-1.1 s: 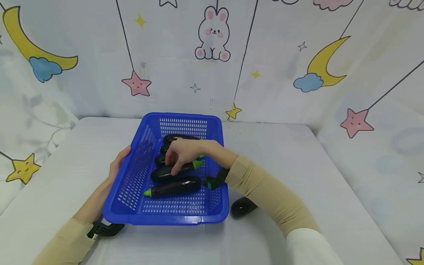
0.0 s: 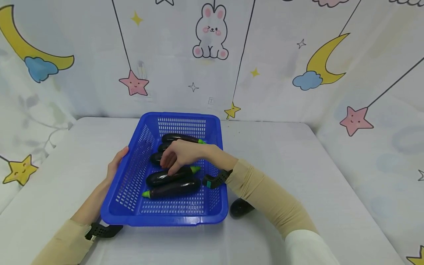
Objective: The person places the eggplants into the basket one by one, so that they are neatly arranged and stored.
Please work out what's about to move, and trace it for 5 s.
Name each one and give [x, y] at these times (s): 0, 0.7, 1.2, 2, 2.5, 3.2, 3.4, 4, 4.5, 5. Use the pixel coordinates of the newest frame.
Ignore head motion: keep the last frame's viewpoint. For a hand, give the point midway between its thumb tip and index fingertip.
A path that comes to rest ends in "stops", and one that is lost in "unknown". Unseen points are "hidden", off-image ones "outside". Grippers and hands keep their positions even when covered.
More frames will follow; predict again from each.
dark purple eggplant with green stem: [249, 205] [249, 205] [249, 205] [249, 205] [249, 205] [251, 201] [251, 201] [250, 175] [227, 168] [187, 172]
right hand: [165, 172] [181, 157] [200, 154] [235, 174] [249, 196] [249, 203] [250, 203] [247, 182] [226, 171] [179, 173]

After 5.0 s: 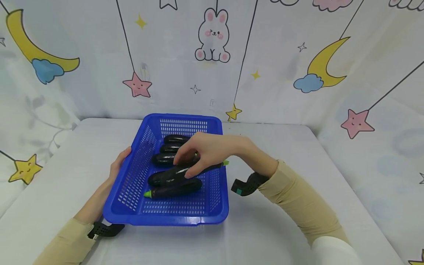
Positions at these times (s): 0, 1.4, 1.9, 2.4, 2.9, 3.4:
dark purple eggplant with green stem: [189, 172] [174, 197] [173, 201] [175, 204] stops
right hand: [181, 173] [163, 201] [162, 201] [167, 189] [194, 174] [219, 158]

